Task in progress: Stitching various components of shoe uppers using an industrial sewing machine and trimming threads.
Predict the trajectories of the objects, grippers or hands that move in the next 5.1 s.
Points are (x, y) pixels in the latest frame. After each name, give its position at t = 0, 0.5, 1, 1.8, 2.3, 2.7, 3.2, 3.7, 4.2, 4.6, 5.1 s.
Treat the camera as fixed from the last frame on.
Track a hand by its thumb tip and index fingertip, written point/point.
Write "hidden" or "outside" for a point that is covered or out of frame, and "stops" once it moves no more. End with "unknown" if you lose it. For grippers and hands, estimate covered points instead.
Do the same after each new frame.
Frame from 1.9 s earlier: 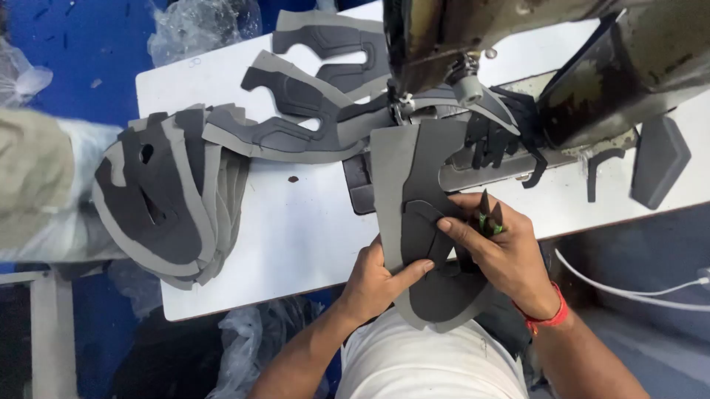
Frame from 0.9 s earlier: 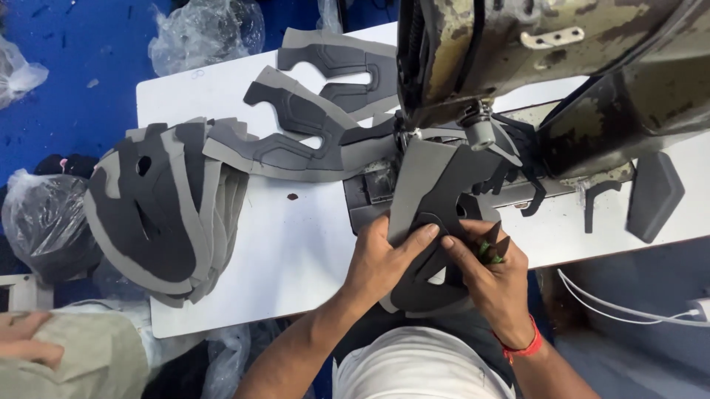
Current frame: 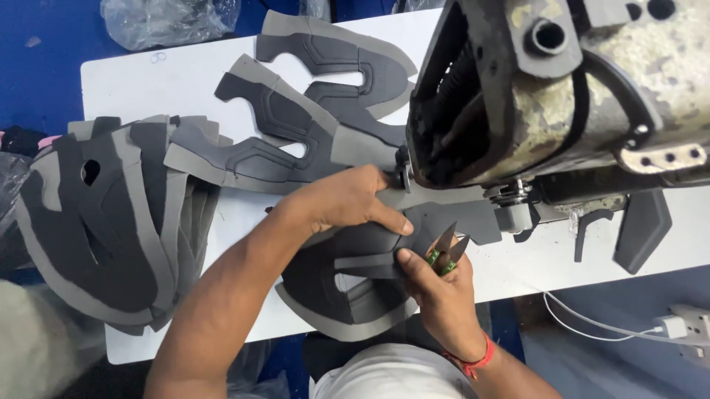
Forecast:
green-handled thread snips: (446, 252) (440, 241) (448, 227) (465, 222) (465, 211) (523, 254) (544, 263) (535, 274) (529, 275) (533, 278) (532, 253)
grey and black shoe upper: (372, 257) (365, 245) (370, 237) (375, 231) (381, 225) (402, 211) (422, 207) (413, 216) (416, 213) (411, 212) (407, 195)
curved dark grey trim strip: (379, 264) (373, 247) (382, 238) (390, 234) (391, 217) (408, 217) (426, 207) (420, 208) (419, 206) (415, 205) hidden
left hand: (405, 231)/(413, 213) (399, 217)/(404, 205) (397, 199)/(405, 186) (397, 222)/(407, 180) (399, 196)/(403, 168) (399, 198)/(385, 162) (411, 202)/(389, 178) (416, 217)/(389, 182) (417, 235)/(376, 189) (409, 235)/(375, 181) (409, 204)/(378, 156)
right hand: (406, 253)/(418, 255) (398, 239)/(412, 249) (406, 222)/(418, 232) (420, 217)/(440, 195) (423, 196)/(436, 188) (494, 237)/(501, 230) (502, 250)/(556, 205) (482, 261)/(516, 210) (470, 271)/(509, 211) (470, 268)/(510, 214) (473, 241)/(516, 186)

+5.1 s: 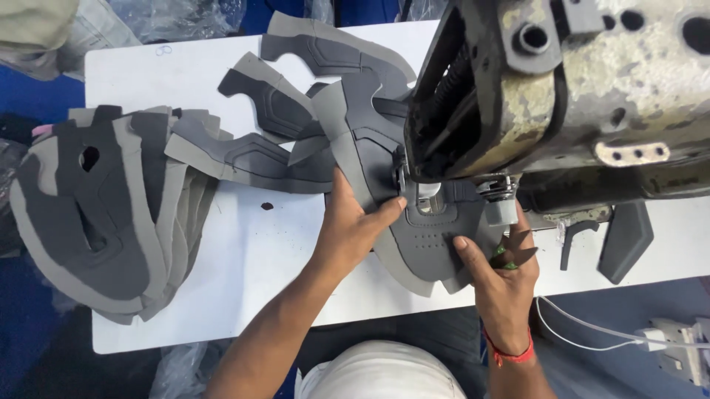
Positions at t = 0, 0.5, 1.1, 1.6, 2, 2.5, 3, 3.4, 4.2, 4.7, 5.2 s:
green-handled thread snips: (510, 253) (506, 232) (479, 260) (482, 225) (477, 220) (483, 250) (449, 291) (378, 289) (396, 284) (407, 281) (451, 290)
grey and black shoe upper: (399, 194) (398, 169) (399, 171) (366, 213) (372, 208) (371, 217) (371, 217) (371, 217) (371, 217) (371, 217) (379, 218)
grey and black shoe upper: (309, 144) (309, 144) (309, 144) (309, 144) (309, 144) (316, 165) (254, 233) (267, 277) (266, 273) (56, 357) (224, 131)
left hand: (401, 202)/(374, 156) (401, 193)/(376, 152) (393, 184)/(387, 146) (398, 232)/(403, 252) (418, 297)/(421, 298) (366, 273)/(320, 231) (351, 265)/(340, 258) (350, 279)/(341, 272) (350, 278)/(339, 265) (109, 363)/(39, 345) (371, 197)/(367, 169)
right hand: (458, 240)/(499, 192) (460, 214)/(481, 188) (439, 246)/(461, 234) (448, 211)/(454, 193) (440, 212)/(446, 187) (446, 247)/(449, 218) (449, 293)/(443, 280) (370, 297)/(381, 284) (352, 277)/(360, 276) (395, 282)/(392, 284) (430, 286)/(429, 284)

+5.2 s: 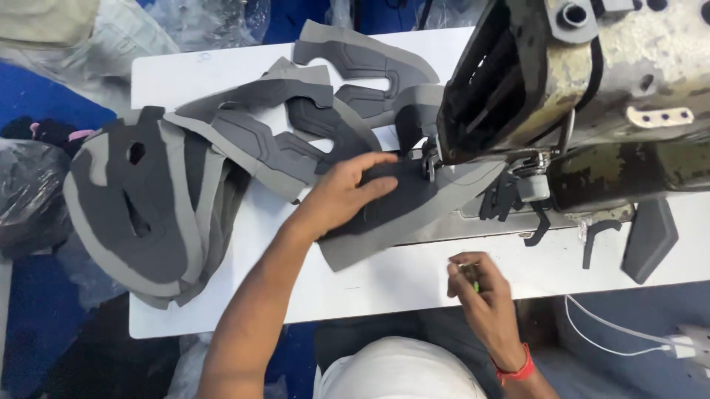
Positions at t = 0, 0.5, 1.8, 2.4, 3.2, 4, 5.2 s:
green-handled thread snips: (469, 276) (506, 228) (509, 191) (494, 201) (470, 215) (448, 280) (449, 279)
grey and black shoe upper: (399, 199) (443, 213) (439, 193) (420, 183) (405, 188) (400, 163) (402, 156)
left hand: (392, 179)/(387, 154) (430, 237)/(420, 201) (430, 188)/(424, 139) (425, 206)/(410, 167) (400, 157)/(439, 130) (375, 153)/(366, 133) (379, 290)/(377, 286)
right hand: (448, 272)/(447, 270) (472, 226)/(483, 192) (480, 187)/(480, 181) (468, 201)/(465, 178) (448, 204)/(457, 188) (445, 286)/(440, 263) (443, 275)/(444, 263)

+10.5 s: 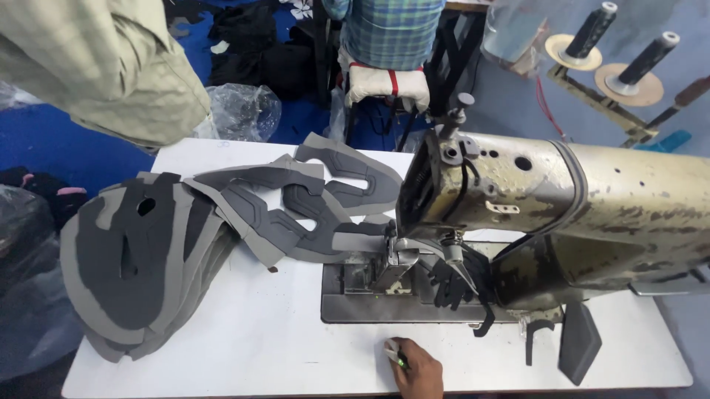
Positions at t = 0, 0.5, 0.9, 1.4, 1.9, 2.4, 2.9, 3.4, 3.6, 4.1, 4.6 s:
green-handled thread snips: (396, 356) (397, 359) (391, 356) (394, 344) (436, 298) (472, 293) (514, 287) (426, 358) (436, 342) (425, 334) (424, 340)
curved dark grey trim strip: hidden hidden hidden hidden hidden hidden hidden (400, 357) (382, 326) (387, 344) (394, 341)
right hand: (392, 360)/(393, 343) (397, 358)/(394, 343) (392, 354)/(392, 338) (393, 348)/(389, 332) (431, 298)/(427, 292) (458, 245)/(463, 243) (498, 273)/(504, 269) (408, 358)/(404, 347) (414, 341)/(404, 337) (397, 337)/(394, 329) (402, 340)/(400, 334)

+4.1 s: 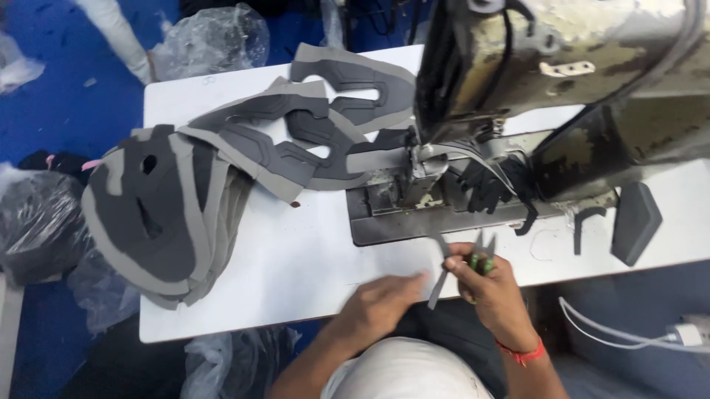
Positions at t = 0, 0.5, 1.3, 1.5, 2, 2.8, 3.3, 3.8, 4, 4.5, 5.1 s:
green-handled thread snips: (483, 255) (481, 261) (584, 276) (609, 300) (513, 262) (518, 260) (549, 279) (573, 302) (571, 299) (565, 295) (529, 262)
grey and black shoe upper: (146, 213) (150, 210) (385, 284) (453, 267) (458, 255) (457, 255) (463, 262) (480, 263) (479, 261) (477, 262) (468, 260)
curved dark grey trim strip: (442, 269) (448, 265) (537, 238) (565, 250) (477, 237) (463, 241) (515, 251) (542, 279) (540, 278) (535, 276) (470, 258)
left hand: (405, 294)/(415, 277) (158, 224)/(127, 243) (351, 305)/(354, 285) (432, 274)/(430, 255) (448, 267)/(444, 250) (449, 281)/(443, 252) (443, 288)/(434, 260) (445, 284)/(436, 253) (445, 284)/(436, 254) (445, 286)/(437, 255) (455, 297)/(448, 260)
right hand: (452, 262)/(447, 254) (456, 263)/(453, 257) (540, 264)/(541, 251) (555, 275)/(556, 266) (473, 263)/(493, 224) (479, 259)/(489, 232) (510, 283)/(512, 271) (523, 292)/(550, 284) (525, 290)/(549, 282) (523, 286)/(542, 276) (497, 257)/(489, 244)

